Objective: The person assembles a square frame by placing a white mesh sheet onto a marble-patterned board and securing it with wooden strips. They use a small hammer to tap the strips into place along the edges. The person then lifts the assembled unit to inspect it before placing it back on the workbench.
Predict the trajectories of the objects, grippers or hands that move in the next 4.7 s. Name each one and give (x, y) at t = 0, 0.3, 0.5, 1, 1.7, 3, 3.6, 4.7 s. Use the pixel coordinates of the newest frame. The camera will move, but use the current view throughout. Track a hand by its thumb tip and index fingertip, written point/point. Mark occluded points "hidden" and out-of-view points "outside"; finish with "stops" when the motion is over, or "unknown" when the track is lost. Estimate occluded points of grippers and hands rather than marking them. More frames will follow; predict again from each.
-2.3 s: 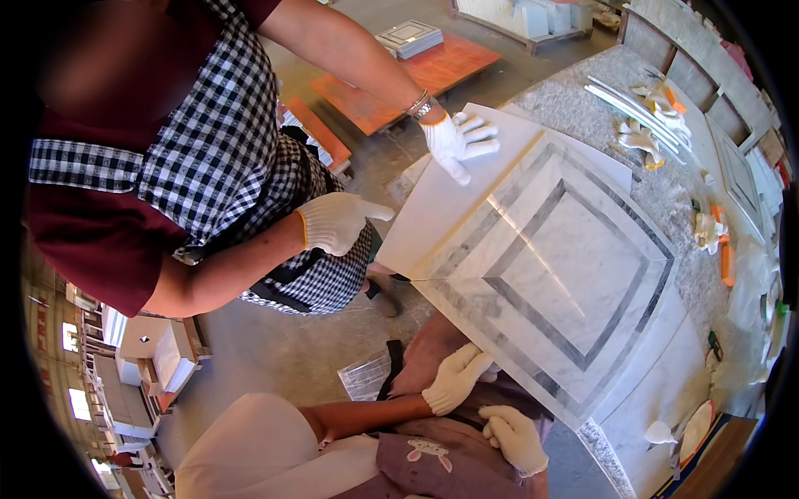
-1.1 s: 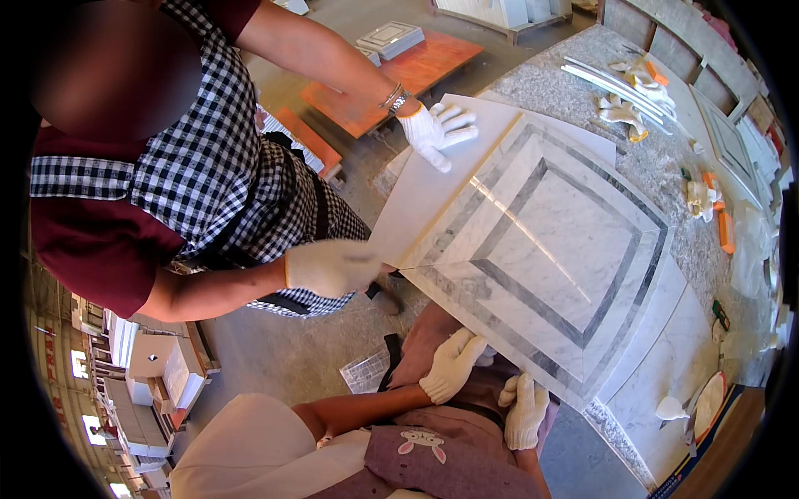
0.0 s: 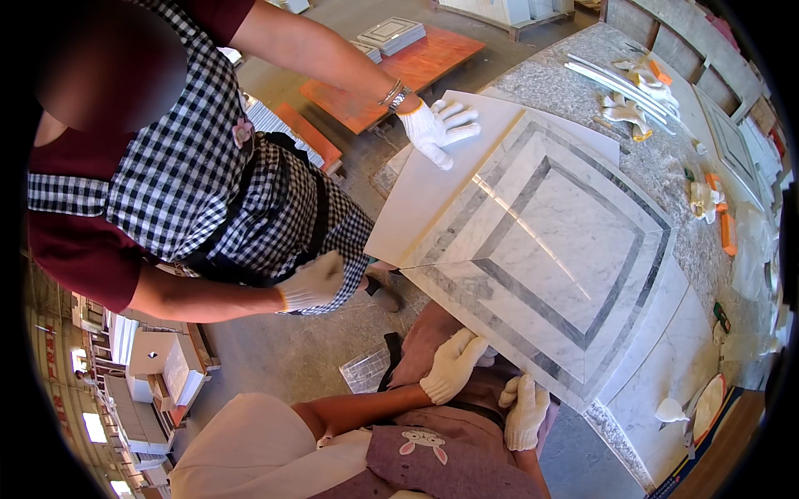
right hand: (529, 374)/(517, 377) (528, 374)/(516, 376) (527, 374)/(517, 373) (527, 374)/(518, 370) (532, 374)/(514, 386) (520, 384)/(500, 393) (528, 375)/(506, 386) (531, 375)/(508, 386)

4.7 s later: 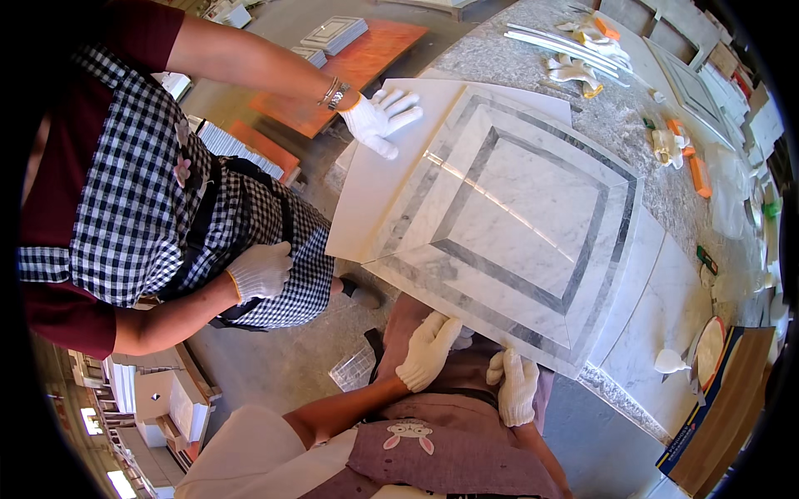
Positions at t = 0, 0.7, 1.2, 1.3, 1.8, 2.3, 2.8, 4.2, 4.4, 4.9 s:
right hand: (515, 348)/(494, 363) (515, 352)/(502, 347) (519, 349)/(500, 353) (517, 351)/(502, 349) (517, 350)/(504, 344) (507, 346)/(492, 346) (510, 349)/(485, 368) (524, 357)/(502, 365) stops

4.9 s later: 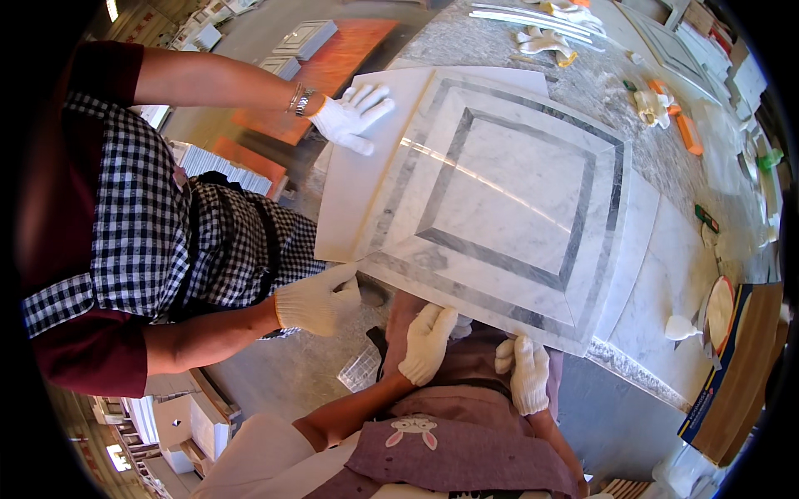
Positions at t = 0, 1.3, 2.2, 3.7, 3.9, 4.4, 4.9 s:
square marble tile with grey inlaid borders: (508, 195) (514, 196) (518, 196) (521, 196) (519, 194) (511, 194) (507, 211)
left hand: (451, 310)/(461, 305) (553, 348)/(537, 343) (440, 308)/(450, 306) (442, 297)/(445, 295) (441, 296)/(446, 296) (449, 297)/(458, 302) (453, 321)/(464, 320)
right hand: (527, 336)/(506, 343) (508, 346)/(510, 337) (558, 347)/(525, 357) (545, 339)/(523, 345) (547, 338)/(525, 346) (555, 340)/(529, 345) (532, 353)/(517, 352)

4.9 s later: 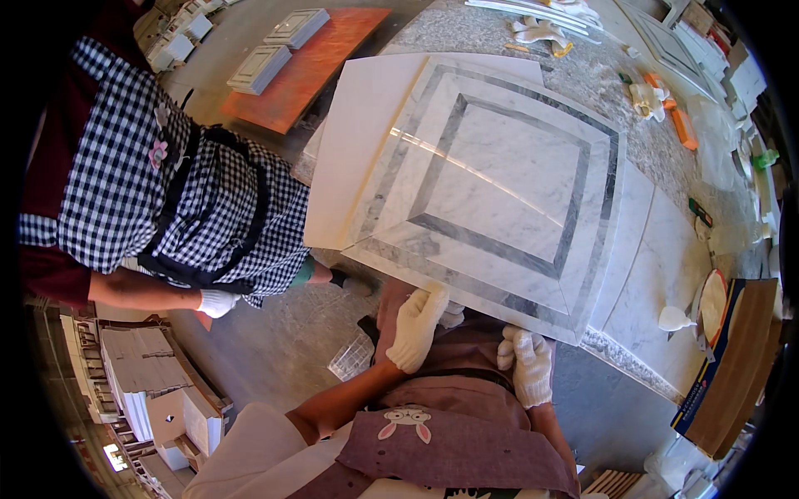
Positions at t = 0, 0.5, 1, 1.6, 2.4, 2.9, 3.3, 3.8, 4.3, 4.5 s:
square marble tile with grey inlaid borders: (503, 181) (496, 192) (495, 196) (512, 200) (527, 201) (557, 192) (563, 193) stops
white backing sheet: (350, 152) (350, 152) (340, 170) (349, 201) (358, 238) (450, 311) (478, 324) (478, 324) (478, 324) (476, 316)
left hand: (442, 292)/(453, 293) (375, 290)/(388, 291) (338, 274)/(350, 282) (347, 287)/(353, 290) (351, 269)/(362, 272) (468, 365)/(469, 371) (469, 387)/(456, 391) (478, 345)/(489, 329) (431, 214)/(434, 177) (419, 184)/(423, 154)
right hand: (524, 330)/(507, 332) (513, 329)/(499, 323) (517, 330)/(501, 328) (545, 343)/(535, 332) (557, 343)/(547, 339) (642, 261)/(631, 272) (640, 298)/(643, 279) (628, 300)/(640, 284) (625, 302)/(635, 288) (625, 304)/(636, 291)

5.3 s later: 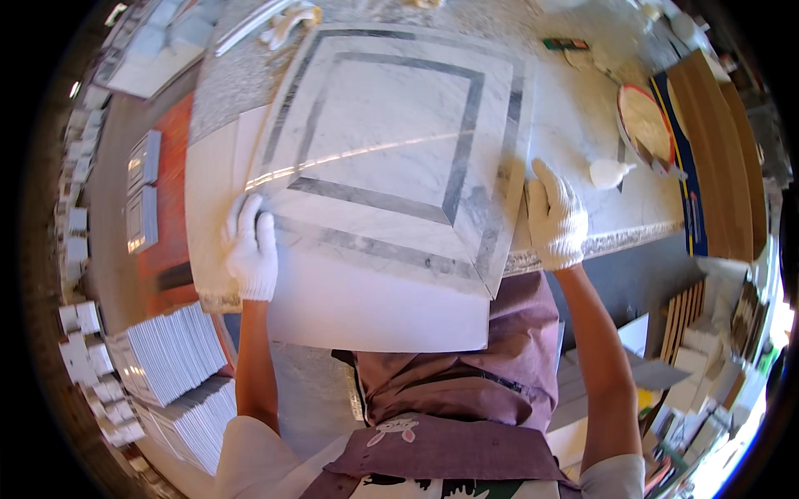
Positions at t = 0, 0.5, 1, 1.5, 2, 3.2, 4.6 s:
square marble tile with grey inlaid borders: (387, 135) (368, 137) (392, 136) (401, 142) (402, 138) (410, 145) (398, 141)
white backing sheet: (375, 306) (371, 307) (394, 319) (412, 321) (419, 322) (448, 315) (407, 319)
left hand: (266, 216)/(256, 197) (259, 206)/(244, 195) (270, 218)/(254, 208) (288, 247)/(267, 234) (465, 201)/(459, 165) (444, 302)/(447, 266) (297, 234)/(267, 219)
right hand: (537, 184)/(538, 164) (549, 232)/(549, 213) (492, 306)/(512, 263) (519, 317)/(543, 282) (512, 324)/(514, 306) (524, 303)/(519, 288) (508, 309)/(498, 299)

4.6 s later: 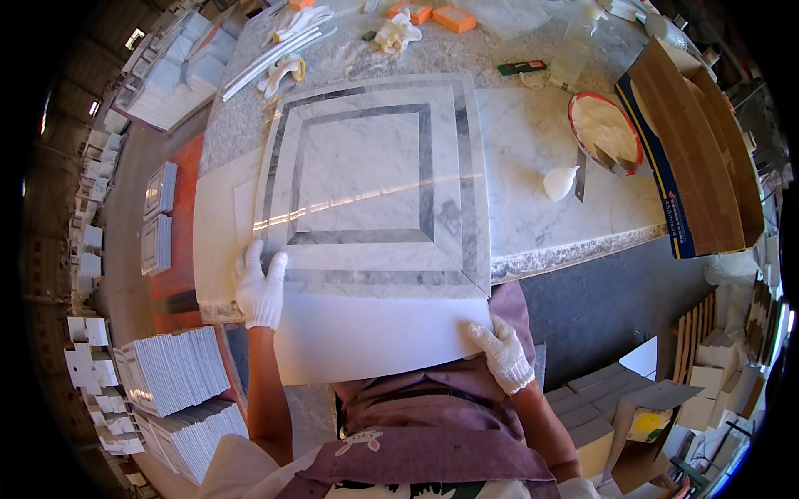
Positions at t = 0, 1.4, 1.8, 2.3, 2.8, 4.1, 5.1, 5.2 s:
square marble tile with grey inlaid borders: (365, 175) (370, 185) (369, 193) (365, 227) (372, 231) (362, 222) stops
white backing sheet: (378, 337) (382, 351) (373, 350) (388, 363) stops
left hand: (281, 256)/(257, 243) (390, 103)/(375, 86) (390, 87)/(375, 82) (365, 118)/(349, 112) (344, 180)/(333, 157) (265, 355)/(269, 346) (410, 270)/(405, 247) (413, 271)/(409, 248)
right hand: (471, 326)/(465, 318) (425, 356)/(421, 362) (424, 353)/(422, 362) (425, 348)/(421, 352) (436, 350)/(423, 346) (509, 304)/(492, 309) (497, 287)/(481, 298) (494, 285)/(479, 294)

